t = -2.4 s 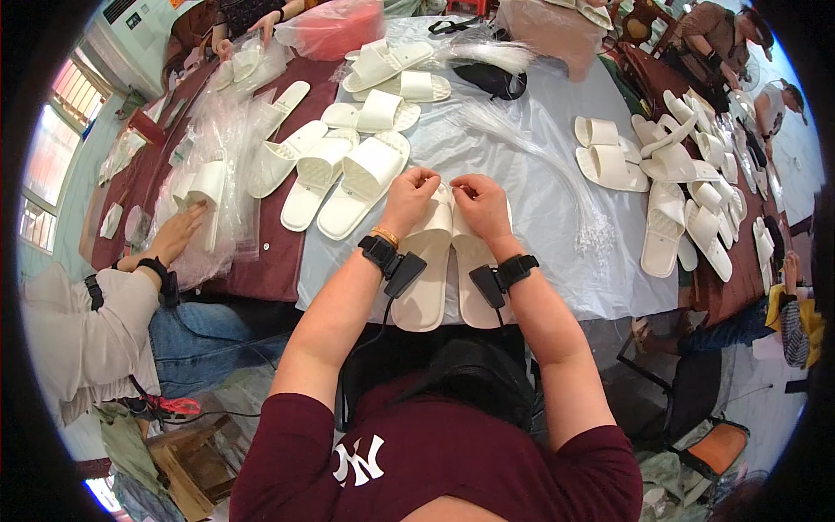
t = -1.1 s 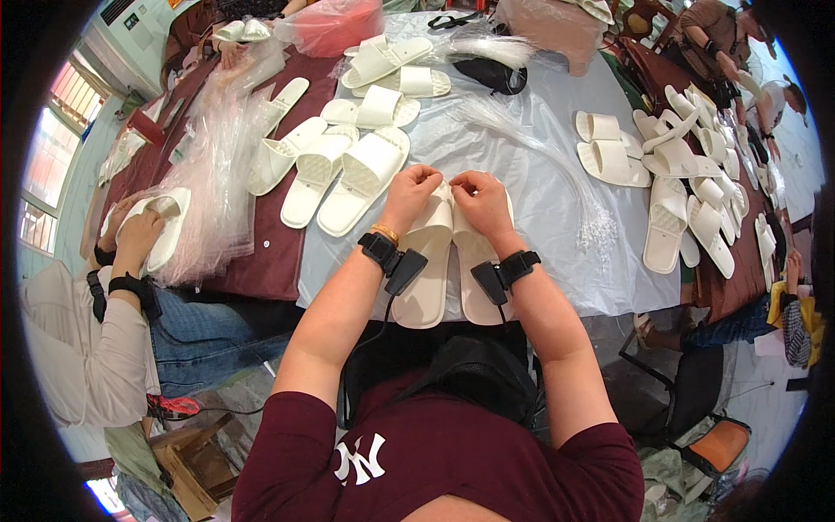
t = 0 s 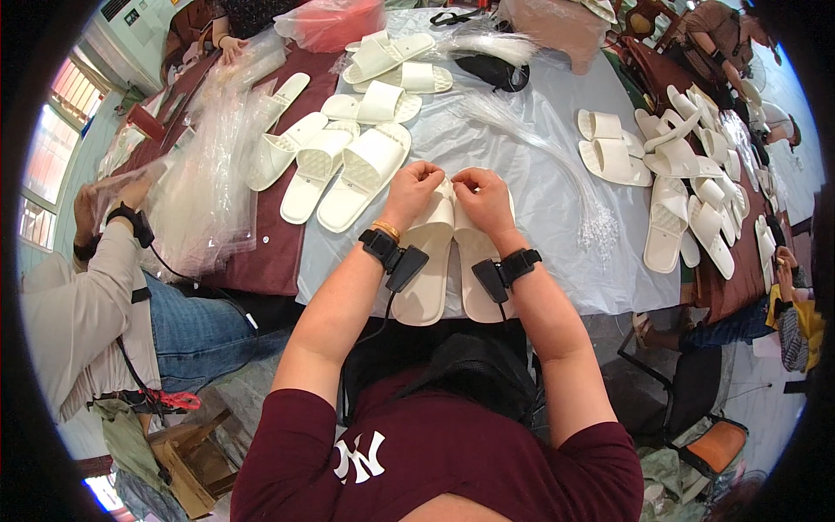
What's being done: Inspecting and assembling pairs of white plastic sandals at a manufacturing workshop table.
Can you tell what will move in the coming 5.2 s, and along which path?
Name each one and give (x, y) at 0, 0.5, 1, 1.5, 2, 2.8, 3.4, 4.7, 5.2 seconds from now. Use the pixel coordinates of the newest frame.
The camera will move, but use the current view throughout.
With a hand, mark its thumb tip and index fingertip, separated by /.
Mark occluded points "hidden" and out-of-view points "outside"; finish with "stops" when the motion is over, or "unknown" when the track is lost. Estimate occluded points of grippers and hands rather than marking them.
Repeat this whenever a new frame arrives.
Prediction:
white plastic slide sandal: (421, 260) (423, 261) (424, 258) (427, 240) (424, 225) (297, 147) (283, 161) stops
white plastic slide sandal: (480, 254) (483, 257) (479, 254) (492, 246) (482, 244) (348, 150) stops
white plastic slide sandal: hidden hidden hidden hidden hidden (645, 157) (472, 223) (446, 228) (445, 226)
white plastic slide sandal: (667, 223) (667, 223) (667, 223) (671, 222) (681, 220) (715, 206) (532, 206) (514, 238) (514, 238)
left hand: (441, 174)/(440, 177) (445, 185)/(444, 187) (437, 183)/(435, 183) (430, 246)/(417, 239) (459, 225)/(443, 226) (336, 153)/(323, 128) (478, 241)/(458, 200) (435, 245)/(420, 206) (434, 245)/(420, 204)
right hand: (459, 186)/(457, 183) (459, 186)/(459, 185) (455, 183)/(455, 179) (663, 231)/(681, 232) (687, 244)/(683, 242) (728, 257)/(721, 240) (589, 243)/(577, 230) (608, 245)/(617, 236) (621, 242)/(623, 244)

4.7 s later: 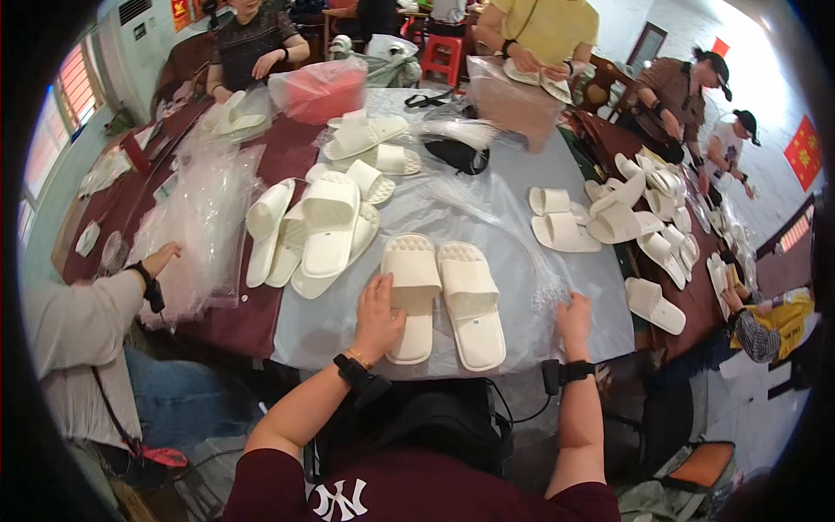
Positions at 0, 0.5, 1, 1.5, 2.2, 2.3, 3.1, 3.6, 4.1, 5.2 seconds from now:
thin clear plastic tie: hidden hidden hidden hidden hidden hidden hidden (530, 228) (485, 261) (420, 330)
left hand: (401, 311)/(388, 275) (400, 311)/(388, 273) (394, 309)/(384, 272) (392, 309)/(383, 275) (391, 307)/(383, 273) (391, 308)/(383, 273) (433, 283)/(434, 259) (454, 278)/(456, 258) (479, 269)/(479, 265) (388, 308)/(403, 318)
right hand: (560, 304)/(568, 295) (572, 299)/(575, 301) (573, 295)/(576, 297) (555, 269)/(556, 270) (536, 254)/(541, 256) (532, 251)/(538, 252) (523, 239)/(532, 236) (532, 234)/(533, 234) (492, 265)/(491, 258) (438, 344)/(435, 336)

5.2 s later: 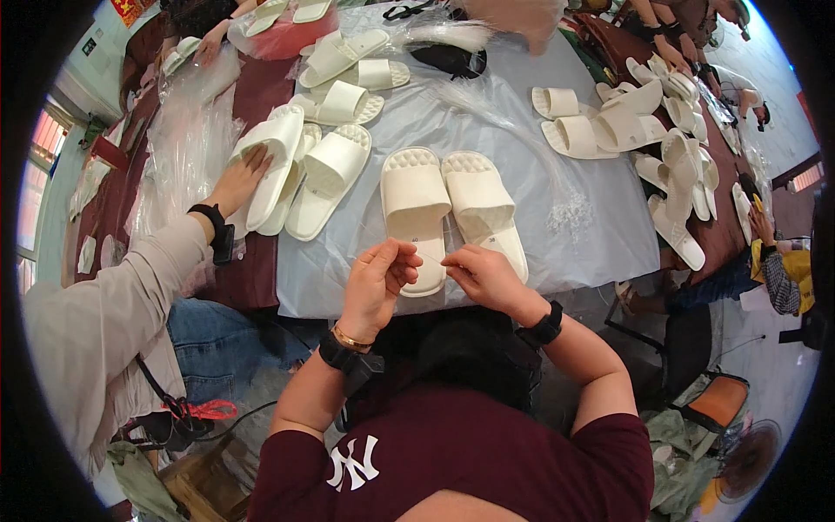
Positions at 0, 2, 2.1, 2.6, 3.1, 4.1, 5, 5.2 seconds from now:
thin clear plastic tie: (429, 260) (438, 179) (443, 164) (443, 159) (434, 161) stops
left hand: (389, 240)/(408, 249) (375, 180)/(370, 198) (382, 166)/(371, 178) (393, 157)/(391, 154) (416, 158)/(417, 156) (424, 163)/(424, 161) (428, 168)/(425, 166) (430, 172)/(427, 169)
right hand: (451, 272)/(448, 264) (509, 190)/(507, 186) (505, 164)/(509, 168) (496, 164)/(499, 165) (453, 150)/(455, 148) (440, 164)/(439, 161) stops

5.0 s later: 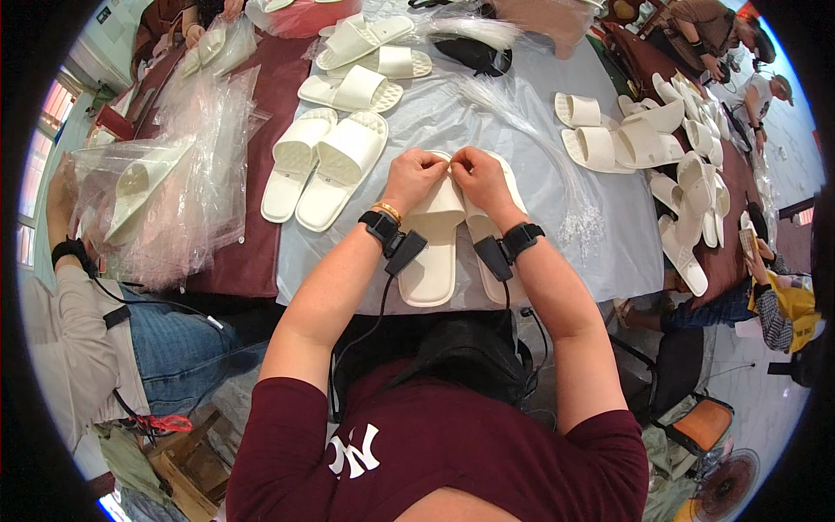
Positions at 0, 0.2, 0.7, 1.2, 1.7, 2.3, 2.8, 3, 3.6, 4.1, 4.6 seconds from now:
white plastic slide sandal: (431, 230) (429, 229) (432, 231) (410, 216) (319, 125) (287, 162) (286, 194) stops
white plastic slide sandal: (491, 228) (490, 228) (489, 225) (457, 251) (360, 166) (366, 176) (373, 164) (358, 157) (342, 133) (344, 167) (344, 167)
white plastic slide sandal: (599, 149) (599, 149) (599, 149) (599, 149) (592, 145) (610, 115) (493, 204) (423, 228) stops
white plastic slide sandal: (584, 112) (584, 112) (584, 112) (584, 112) (584, 112) (579, 112) (491, 244) (467, 215) (461, 216) (465, 216) (470, 216)
left hand: (444, 165)/(441, 162) (446, 169)/(443, 166) (431, 178)/(422, 165) (430, 228)/(416, 223) (327, 160)/(317, 144) (327, 191)/(312, 152) (409, 228)/(409, 204) (385, 218)/(385, 197) (339, 188)/(340, 160) (388, 204)/(388, 181) (409, 206)/(402, 179)
right hand: (456, 165)/(455, 163) (454, 167)/(454, 166) (502, 155)/(501, 148) (503, 198)/(501, 198) (603, 158)/(616, 152) (618, 127)/(616, 133) (500, 191)/(491, 178) (483, 211)/(485, 195) (474, 221)/(492, 184) (507, 232)/(512, 218) (493, 217)/(502, 194)

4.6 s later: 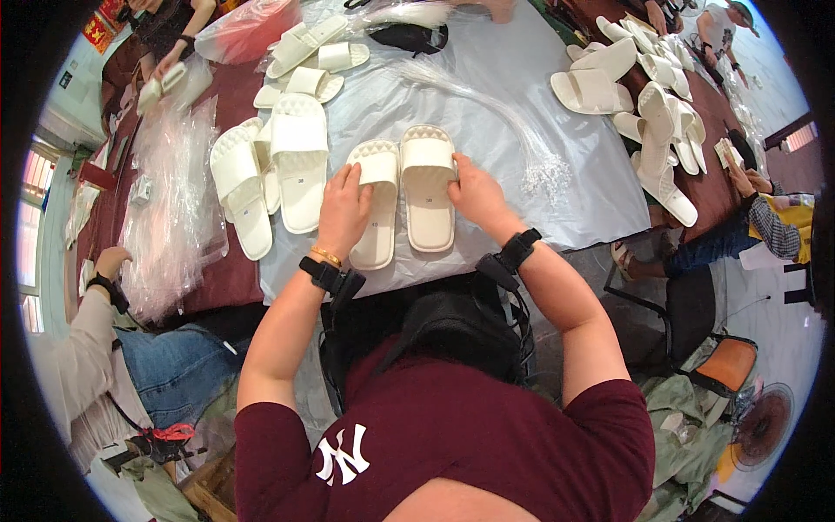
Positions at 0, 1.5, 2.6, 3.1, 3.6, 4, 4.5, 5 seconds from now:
thin clear plastic tie: hidden hidden hidden hidden (403, 218) (408, 235) (420, 279) (419, 260)
left hand: (367, 190)/(356, 166) (381, 200)/(371, 176) (425, 226)/(425, 232) (364, 210)/(370, 216) (376, 201)/(386, 204) (369, 246)/(374, 263) (399, 297)/(391, 308) (397, 282)/(394, 296)
right hand: (452, 184)/(457, 161) (559, 120)/(557, 122) (507, 140)/(508, 136) (501, 126)/(502, 116) (413, 228)/(415, 229) (439, 235)/(441, 233) (438, 241)/(442, 240) (437, 227)/(438, 226)

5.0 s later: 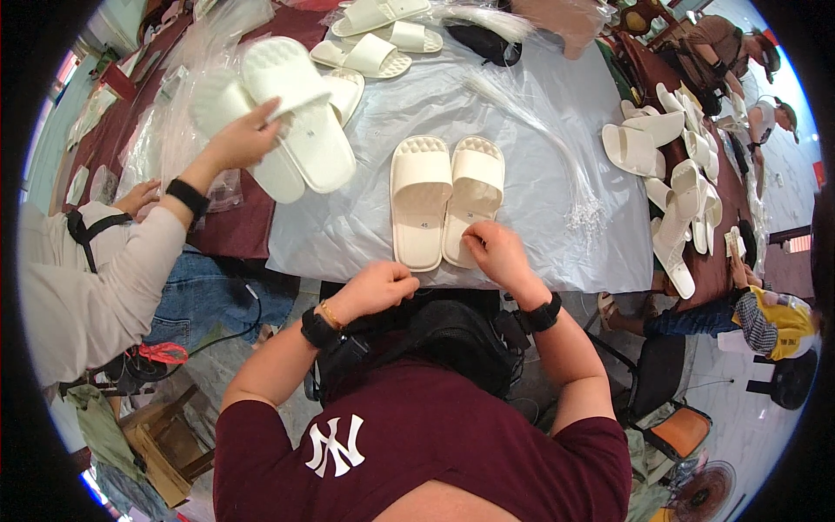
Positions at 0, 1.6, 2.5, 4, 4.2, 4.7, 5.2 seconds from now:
thin clear plastic tie: (444, 265) (419, 200) (475, 174) (455, 146) stops
left hand: (417, 281)/(408, 294) (398, 147)/(390, 151) (486, 153)/(481, 149) (455, 146)/(456, 149) stops
right hand: (469, 238)/(469, 237) (441, 252)/(448, 265) (459, 202)/(465, 205) (456, 152)/(453, 140) (464, 147)/(461, 139) stops

